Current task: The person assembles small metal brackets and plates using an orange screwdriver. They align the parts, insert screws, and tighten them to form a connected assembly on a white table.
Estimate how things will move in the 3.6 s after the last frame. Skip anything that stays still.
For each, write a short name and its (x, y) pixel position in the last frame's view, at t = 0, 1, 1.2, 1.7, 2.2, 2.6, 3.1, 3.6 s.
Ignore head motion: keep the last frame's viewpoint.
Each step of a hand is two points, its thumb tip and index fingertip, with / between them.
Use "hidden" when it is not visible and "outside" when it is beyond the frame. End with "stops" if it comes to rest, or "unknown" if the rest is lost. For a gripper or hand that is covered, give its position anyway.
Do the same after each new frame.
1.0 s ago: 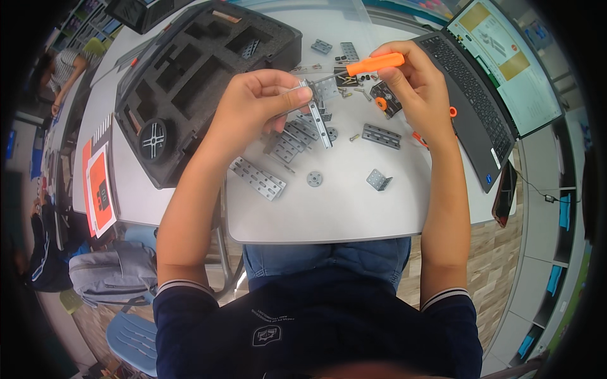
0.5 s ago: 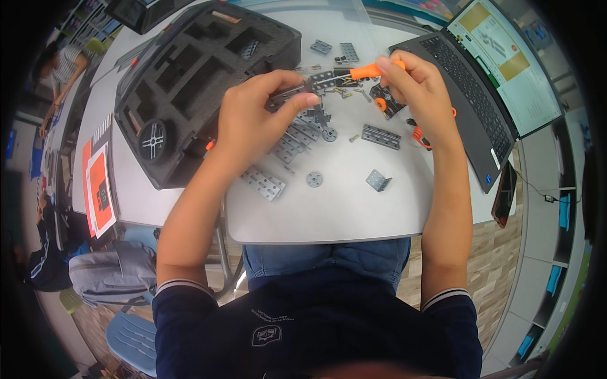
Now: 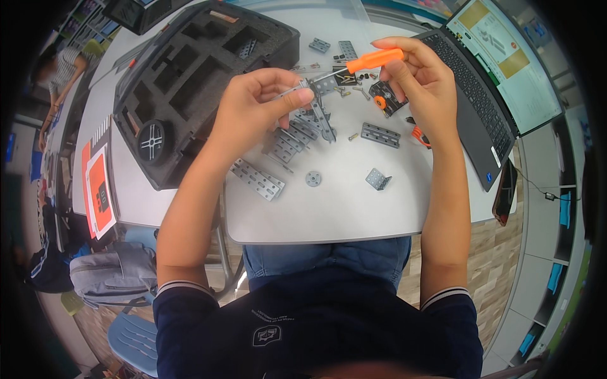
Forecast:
orange screwdriver: (366, 63) (363, 62) (365, 67) (367, 76) (364, 56) (367, 62) (367, 71) (365, 70)
gray metal bracket assembly: (308, 96) (306, 91) (306, 97) (302, 91) (308, 96) (301, 108) (303, 110) (311, 100)
left hand: (312, 94)/(304, 93) (305, 90)/(297, 84) (306, 92)/(302, 91) (311, 98)/(295, 81) (302, 88)/(302, 89) (299, 87)/(298, 114) (305, 89)/(307, 120) (313, 95)/(305, 89)
right hand: (382, 58)/(372, 49) (379, 59)/(369, 47) (376, 67)/(374, 54) (374, 63)/(380, 90) (378, 57)/(365, 43) (394, 56)/(377, 35) (381, 63)/(379, 57) (378, 65)/(379, 65)

